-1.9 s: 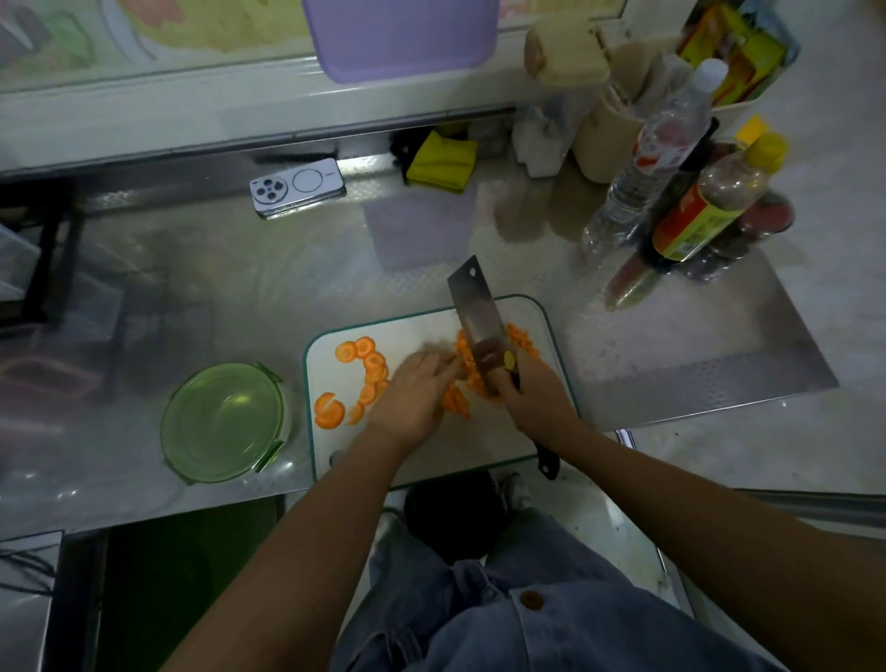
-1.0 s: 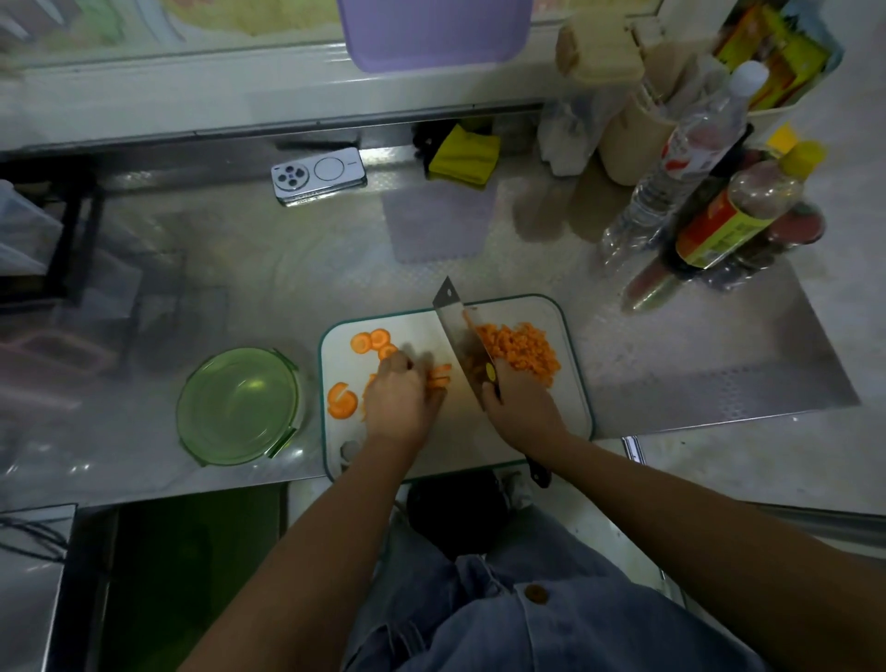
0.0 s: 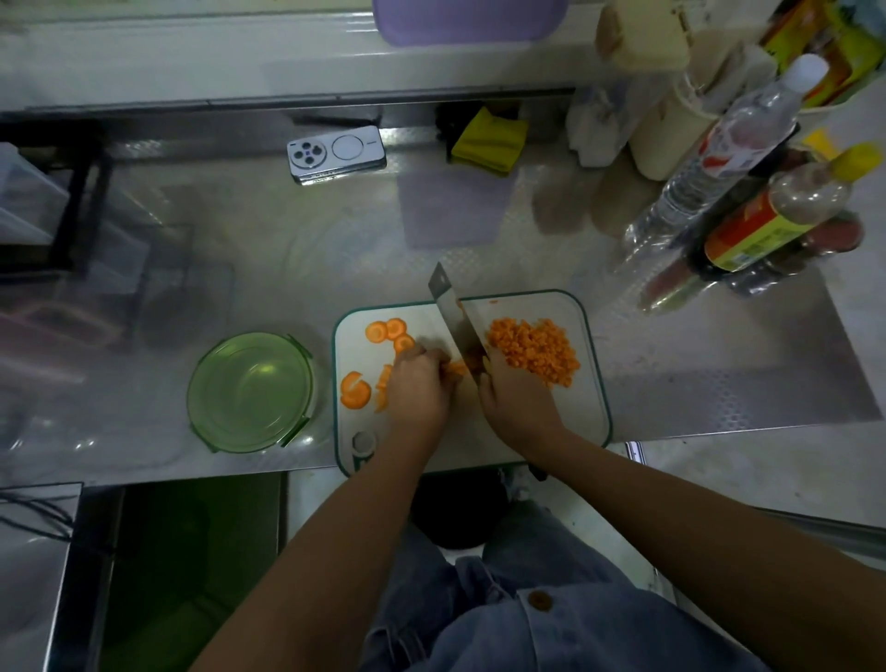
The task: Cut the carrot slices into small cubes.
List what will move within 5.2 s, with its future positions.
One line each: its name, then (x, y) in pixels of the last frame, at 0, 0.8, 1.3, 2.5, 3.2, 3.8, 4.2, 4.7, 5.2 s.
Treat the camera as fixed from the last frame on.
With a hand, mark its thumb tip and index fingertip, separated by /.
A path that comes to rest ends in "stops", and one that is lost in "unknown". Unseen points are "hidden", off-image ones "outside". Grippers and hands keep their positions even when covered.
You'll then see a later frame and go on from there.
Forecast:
cleaver with black handle: (462, 333) (452, 344) (460, 349) (461, 336) (446, 347) (467, 340) (452, 359) (443, 358) (459, 350)
bunch of carrot strips: (453, 369) (451, 371) (461, 381) (454, 379) (452, 384) (450, 387) (453, 396) (452, 394) (457, 387)
left hand: (453, 373)/(445, 362) (444, 374)/(448, 367) (456, 383)/(457, 376) (461, 387)/(450, 378) (453, 389)/(450, 376) (464, 398)/(444, 373) (449, 403)/(444, 393) (446, 401)/(448, 396) (450, 394)/(450, 389)
right hand: (482, 370)/(484, 346) (477, 382)/(477, 377) (487, 389)/(484, 377) (480, 371)/(482, 345) (474, 388)/(474, 382) (486, 374)/(489, 341) (476, 395)/(476, 372) (468, 393)/(460, 364) (481, 386)/(482, 366)

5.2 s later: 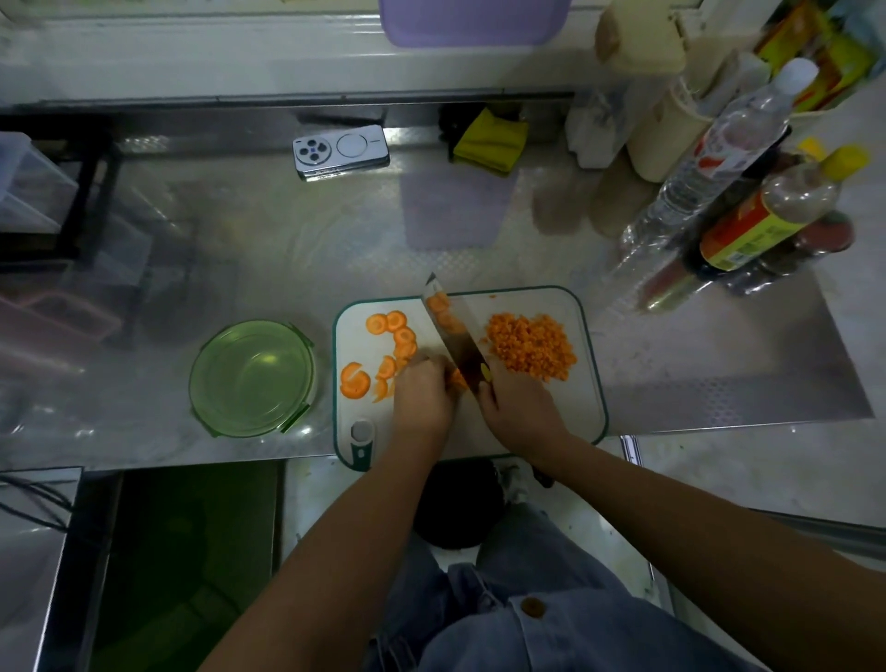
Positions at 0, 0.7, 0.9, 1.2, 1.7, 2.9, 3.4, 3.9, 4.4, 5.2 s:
cleaver with black handle: (458, 341) (446, 342) (444, 341) (456, 333) (446, 349) (445, 343) (476, 332) (493, 341) (475, 349) (471, 339)
bunch of carrot strips: (455, 378) (454, 378) (452, 379) (455, 377) (452, 382) (449, 381) (448, 379) (439, 404) (465, 392) (464, 389)
left hand: (449, 385)/(449, 380) (447, 380)/(442, 380) (448, 383)/(441, 382) (447, 385)/(443, 378) (445, 382)/(443, 379) (440, 378)/(441, 382) (446, 371)/(436, 375) (428, 396)/(419, 389) (449, 383)/(450, 377) (462, 387)/(454, 387)
right hand: (479, 376)/(481, 357) (471, 379)/(467, 355) (470, 381)/(467, 366) (478, 372)/(478, 353) (468, 382)/(465, 360) (464, 378)/(470, 372) (489, 365)/(494, 371) (494, 368)/(499, 378) (490, 382)/(494, 377) (486, 375)/(491, 358)

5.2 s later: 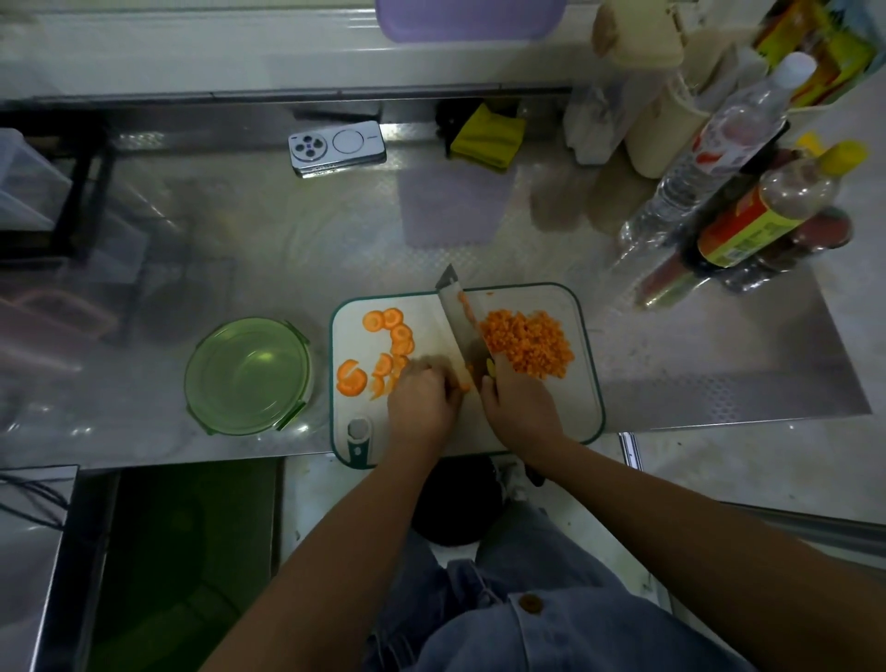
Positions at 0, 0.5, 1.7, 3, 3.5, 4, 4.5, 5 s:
cleaver with black handle: (468, 337) (454, 344) (506, 329) (485, 341) (455, 328) (459, 348) (467, 346) (466, 344)
left hand: (458, 385)/(450, 384) (453, 379)/(445, 386) (425, 369)/(428, 365) (468, 338)/(481, 357) (457, 335)/(471, 358) (396, 406)/(391, 393) (406, 408)/(410, 378) (410, 393)/(407, 388)
right hand: (483, 372)/(487, 355) (471, 384)/(475, 373) (512, 353)/(504, 360) (517, 377)/(506, 341) (470, 396)/(471, 352) (461, 371)/(470, 384) (479, 381)/(495, 372) (483, 380)/(496, 367)

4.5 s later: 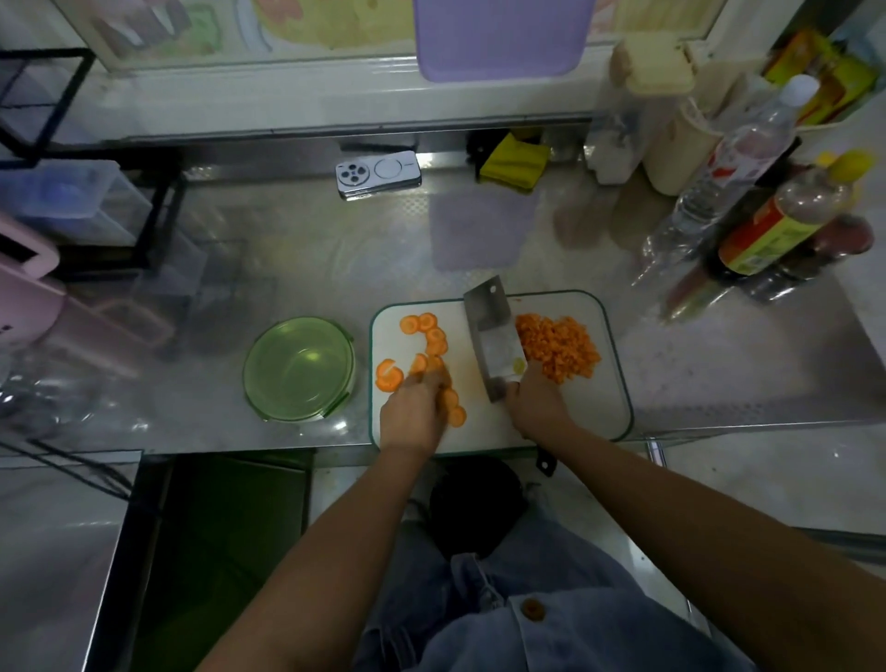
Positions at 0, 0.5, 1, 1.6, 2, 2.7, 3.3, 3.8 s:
small stack of round carrot slices: (455, 416) (455, 416) (455, 416) (455, 416) (457, 412) (466, 400) (487, 370) (490, 373)
left hand: (440, 403)/(444, 376) (444, 389)/(440, 385) (434, 375)/(439, 362) (430, 375)/(433, 363) (449, 407)/(449, 398) (466, 400)/(459, 400) (487, 366)/(473, 361) (481, 370)/(479, 362)
right hand: (509, 379)/(524, 372) (513, 378)/(525, 368) (513, 378)/(530, 364) (513, 379)/(528, 366) (506, 381)/(520, 372) (522, 375)/(529, 372) (529, 380)/(532, 356) (521, 394)/(524, 376)

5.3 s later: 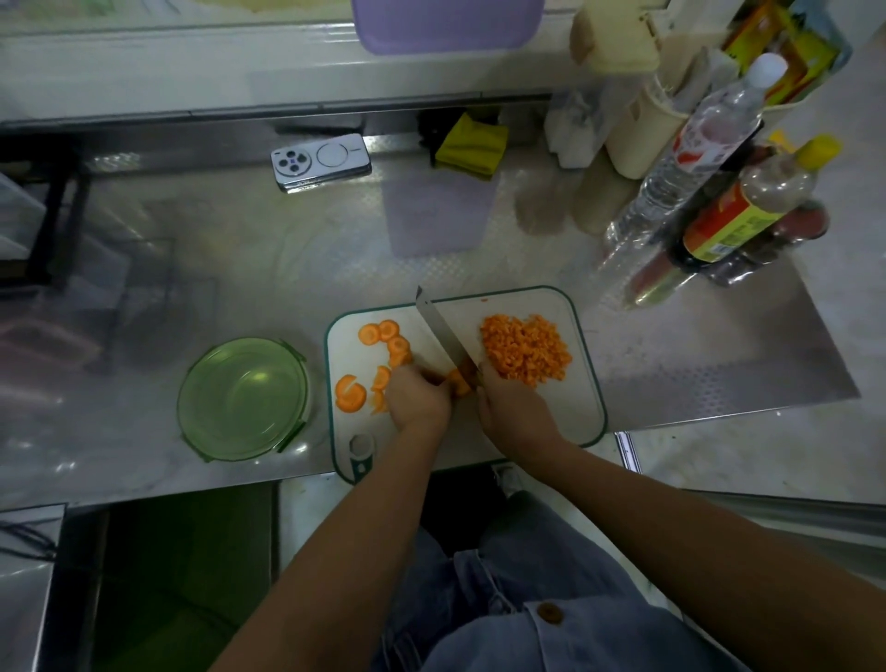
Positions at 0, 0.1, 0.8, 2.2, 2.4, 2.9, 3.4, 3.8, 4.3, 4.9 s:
cleaver with black handle: (450, 344) (458, 343) (448, 353) (443, 351) (444, 350) (451, 357) (445, 359) (450, 347) (504, 320) (496, 325)
left hand: (457, 379)/(449, 386) (456, 379)/(447, 386) (453, 378)/(447, 386) (450, 379)/(446, 397) (451, 378)/(445, 400) (453, 379)/(436, 396) (448, 384)/(441, 403) (449, 381)/(441, 400) (449, 395)/(459, 351) (461, 383)/(468, 370)
right hand: (480, 386)/(477, 371) (483, 380)/(482, 361) (477, 392)/(474, 378) (470, 390)/(470, 380) (470, 390)/(469, 376) (477, 392)/(475, 379) (473, 392)/(470, 377) (472, 382)/(472, 376) (516, 356)/(513, 359) (509, 362)/(510, 361)

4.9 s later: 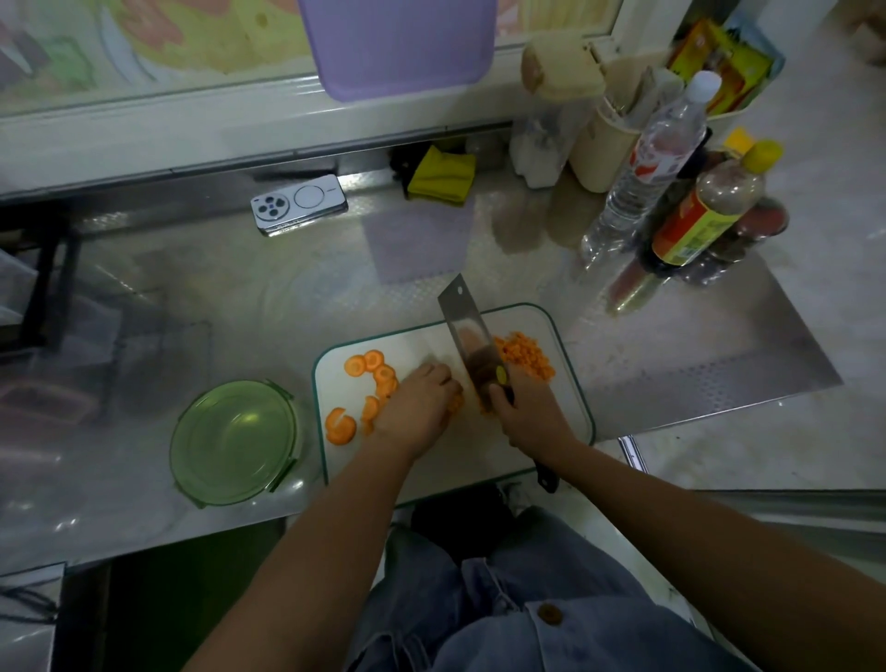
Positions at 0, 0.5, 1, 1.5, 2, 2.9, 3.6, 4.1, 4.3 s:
cleaver with black handle: (476, 346) (457, 365) (457, 360) (445, 361) (439, 358) (442, 367) (441, 360) (436, 370) (430, 368)
small stack of round carrot slices: (454, 402) (451, 400) (446, 400) (449, 402) (448, 400) (444, 408) stops
left hand: (448, 406)/(455, 392) (448, 398)/(442, 384) (449, 404)/(441, 389) (439, 405)/(441, 402) (441, 401)/(443, 390) (434, 408)/(440, 402) (432, 405)/(440, 398) (427, 404)/(434, 405) (428, 403)/(434, 407)
right hand: (492, 381)/(493, 380) (481, 400)/(484, 398) (478, 396)/(481, 386) (466, 400)/(465, 386) (466, 401)/(463, 397) (463, 408)/(463, 398) (461, 398)/(464, 391) (458, 409)/(461, 406) (454, 408)/(454, 398)

